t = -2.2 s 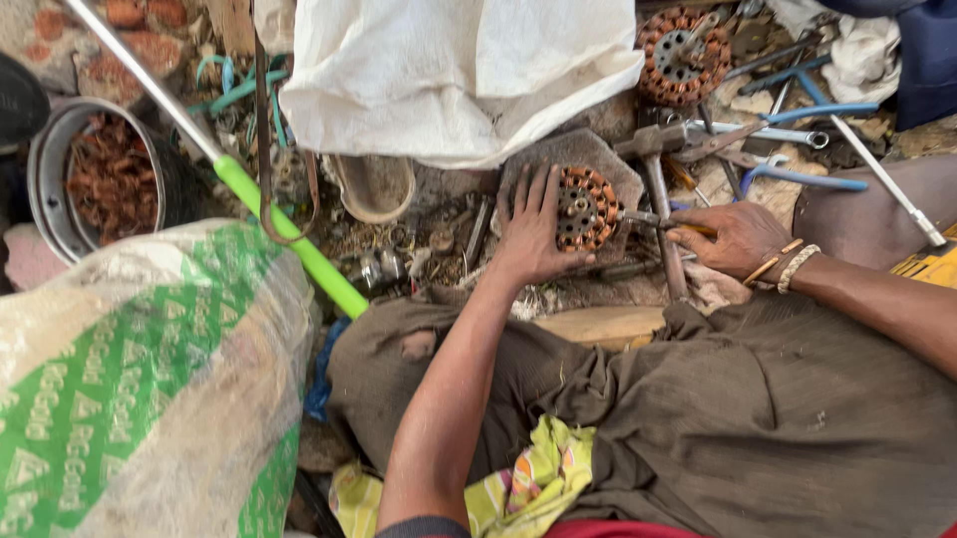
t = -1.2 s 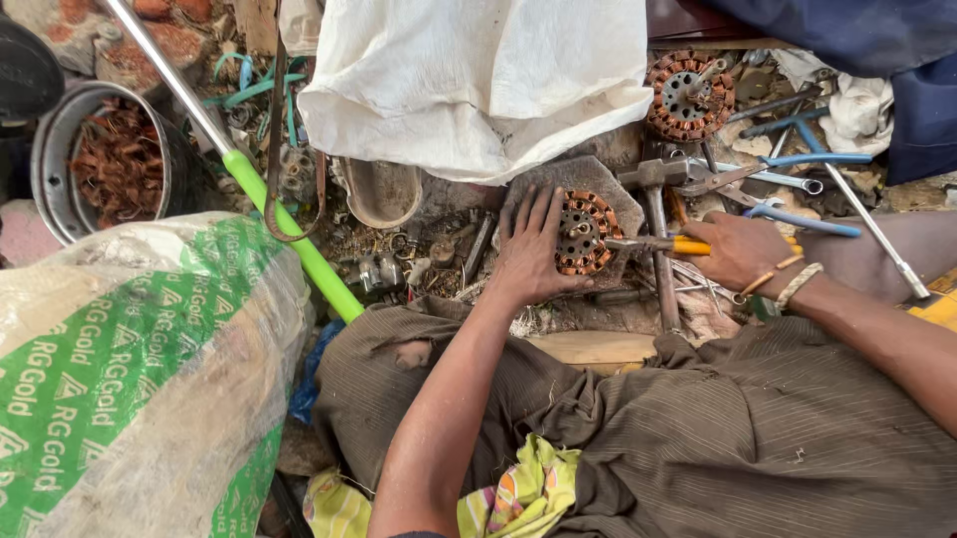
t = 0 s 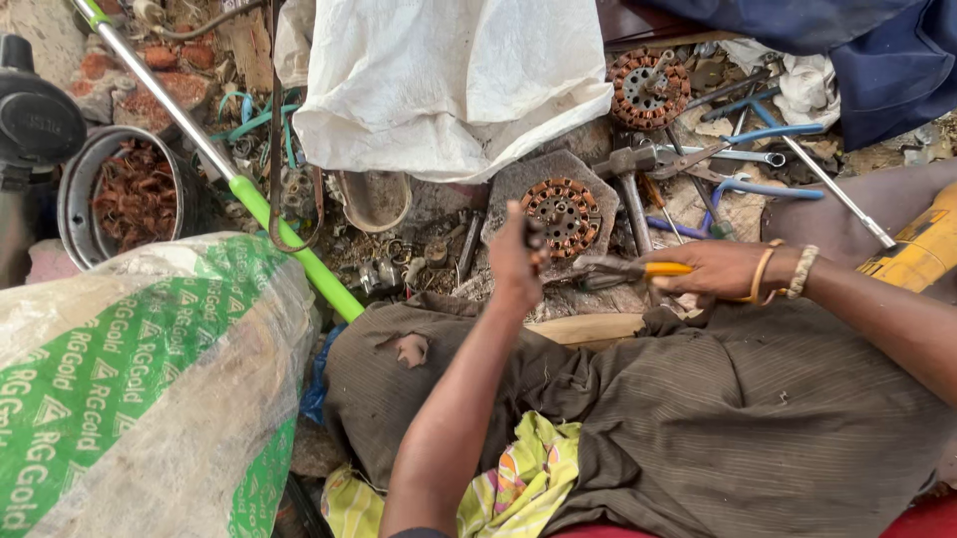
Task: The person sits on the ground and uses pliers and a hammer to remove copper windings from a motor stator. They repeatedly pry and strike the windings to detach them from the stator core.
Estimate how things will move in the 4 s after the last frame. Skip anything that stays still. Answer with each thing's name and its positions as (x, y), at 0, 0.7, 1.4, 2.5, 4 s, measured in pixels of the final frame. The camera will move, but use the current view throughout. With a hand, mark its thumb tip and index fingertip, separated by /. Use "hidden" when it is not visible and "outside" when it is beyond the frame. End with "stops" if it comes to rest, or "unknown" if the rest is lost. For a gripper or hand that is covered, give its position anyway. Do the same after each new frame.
yellow-handled pliers: (640, 269) (661, 246) (651, 238) (640, 233) (594, 259)
left hand: (511, 201)/(534, 228) (536, 200)/(527, 186) (554, 267)/(526, 192) (557, 262)/(518, 192) (525, 200)/(538, 213)
right hand: (657, 286)/(643, 262) (672, 262)/(671, 250) (658, 257)/(680, 253) (647, 267)/(652, 192) (594, 274)/(581, 243)

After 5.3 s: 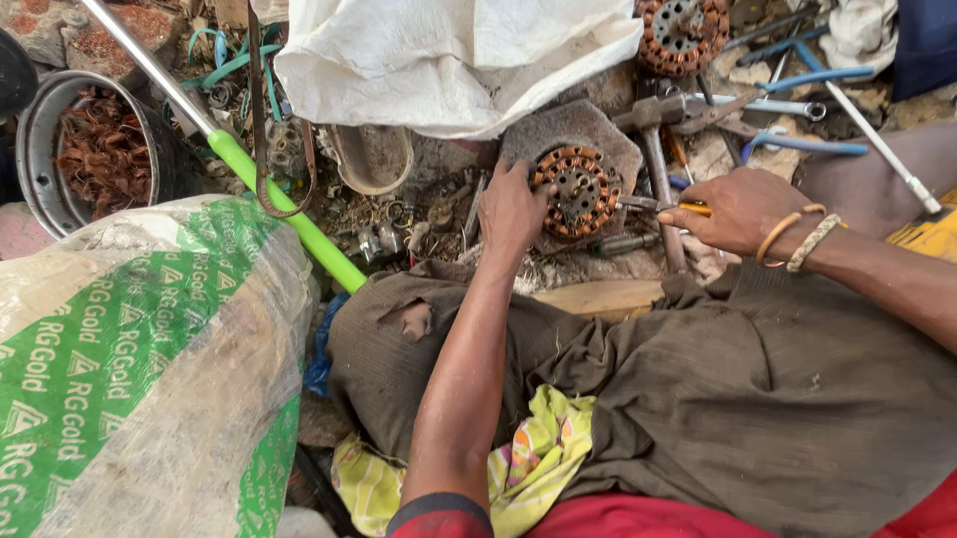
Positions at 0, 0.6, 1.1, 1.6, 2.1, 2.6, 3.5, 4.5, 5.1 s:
yellow-handled pliers: (676, 209) (669, 218) (674, 215) (653, 214) (670, 231) (666, 225) (735, 171) (672, 216) (673, 214)
left hand: (552, 190)/(529, 170) (544, 195)/(521, 179) (548, 191)/(515, 166) (546, 191)/(519, 172) (546, 193)/(519, 174) (623, 201)/(608, 181) (538, 226)/(515, 126) (581, 250)/(550, 146) (589, 245)/(550, 147)
right hand: (668, 223)/(695, 218) (659, 230)/(664, 208) (701, 229)/(665, 194) (664, 234)/(650, 200) (651, 244)/(667, 255) (653, 251)/(663, 224) (728, 198)/(734, 199) (701, 226)/(699, 209) (674, 223)/(672, 175)

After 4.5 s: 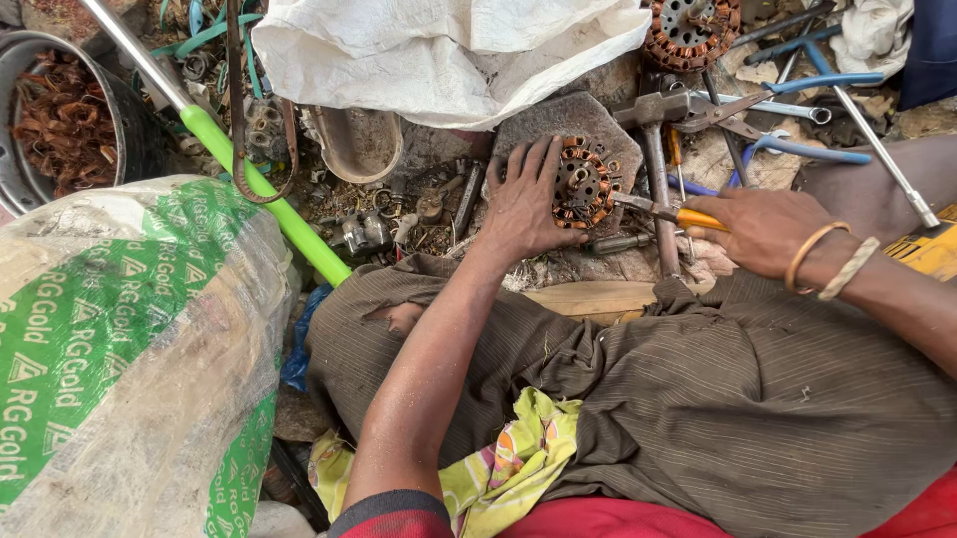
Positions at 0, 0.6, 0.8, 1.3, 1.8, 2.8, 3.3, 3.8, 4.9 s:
yellow-handled pliers: (676, 217) (678, 216) (671, 218) (675, 229) (674, 200) (661, 237) (836, 131) (811, 133) (671, 198)
left hand: (582, 250)/(553, 140) (590, 245)/(553, 140) (587, 240)/(550, 138) (589, 241)/(551, 139) (590, 235)/(547, 136) (577, 171)/(578, 191) (625, 195)/(608, 198) (624, 211)/(609, 210) (623, 200)/(616, 213)
right hand: (706, 229)/(703, 210) (679, 226)/(679, 175) (672, 231)/(668, 201) (678, 222)/(667, 243) (696, 204)/(682, 184) (661, 255)/(644, 214) (829, 139)/(803, 123) (805, 152)/(785, 120) (700, 210)/(673, 182)

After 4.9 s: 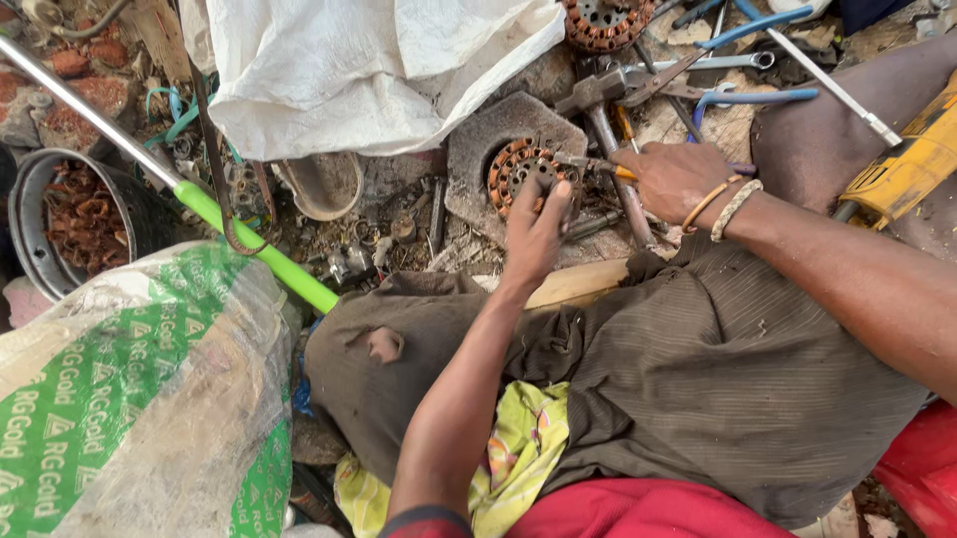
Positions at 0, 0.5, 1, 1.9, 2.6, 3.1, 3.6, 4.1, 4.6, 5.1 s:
yellow-handled pliers: (616, 170) (669, 131) (690, 100) (644, 177) (631, 193) (639, 168) (640, 179) (639, 189) (660, 152) (639, 195)
round motor stator with copper windings: (528, 181) (553, 175) (553, 175) (537, 171) (542, 182) (541, 170) (539, 168) (533, 169) stops
left hand: (562, 183)/(562, 197) (94, 126)/(58, 121) unknown
right hand: (644, 177)/(616, 155) (681, 149)/(677, 126) (689, 138)/(703, 109) (661, 194)/(652, 163) (635, 186)/(643, 173) (639, 185)/(647, 168) (636, 197)/(631, 162) (636, 201)/(662, 207) (664, 187)/(670, 170) (649, 213)/(645, 192)

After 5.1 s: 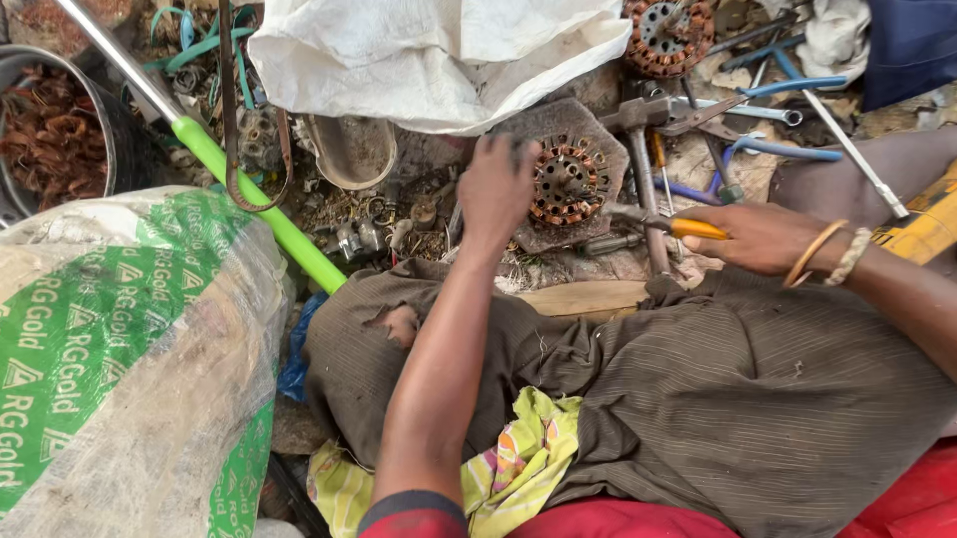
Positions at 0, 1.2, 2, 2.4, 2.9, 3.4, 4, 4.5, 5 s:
yellow-handled pliers: (670, 226) (669, 210) (660, 208) (663, 207) (663, 204) (653, 220) (659, 228) (659, 195) (652, 215)
round motor stator with copper windings: (565, 181) (568, 188) (561, 189) (560, 184) (557, 186) (566, 178) (563, 182) (557, 190) (560, 199)
left hand: (533, 142)/(514, 145) (531, 177)/(513, 156) (531, 184)/(508, 169) (536, 185)/(505, 169) (534, 180)/(501, 166) (540, 141)/(535, 176) (546, 155)/(521, 151) (530, 176)/(503, 184) (519, 176)/(501, 179)
right hand: (681, 245)/(672, 224) (665, 219)/(684, 208) (650, 227)/(668, 197) (669, 229)/(674, 223) (683, 214)/(683, 189) (672, 247)/(657, 214) (677, 241)/(672, 222) (665, 203)/(666, 194) (658, 221)/(664, 209)

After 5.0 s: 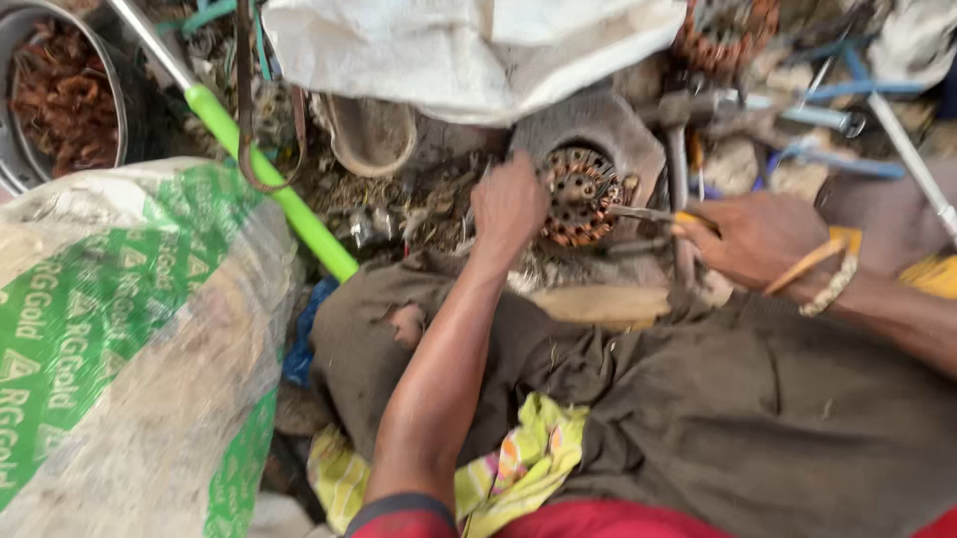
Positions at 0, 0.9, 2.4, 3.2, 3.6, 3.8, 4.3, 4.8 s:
yellow-handled pliers: (673, 218) (674, 208) (766, 190) (689, 221) (690, 211) (689, 206) (680, 206) (680, 226)
round motor stator with copper windings: (577, 196) (574, 194) (615, 176) (581, 178) (587, 180) (592, 175) (587, 170) (584, 184)
left hand: (536, 170)/(517, 171) (541, 169)/(512, 195) (343, 73)/(307, 20) (560, 246)/(574, 134) (562, 239)/(566, 127) (564, 230)/(569, 124) (566, 234)/(561, 126) (569, 233)/(560, 128)
right hand: (679, 226)/(686, 212) (677, 226)/(670, 196) (758, 211)/(736, 203) (698, 241)/(697, 218) (699, 227)/(705, 226) (677, 225)/(701, 218) (685, 239)/(682, 203) (679, 229)/(686, 255)

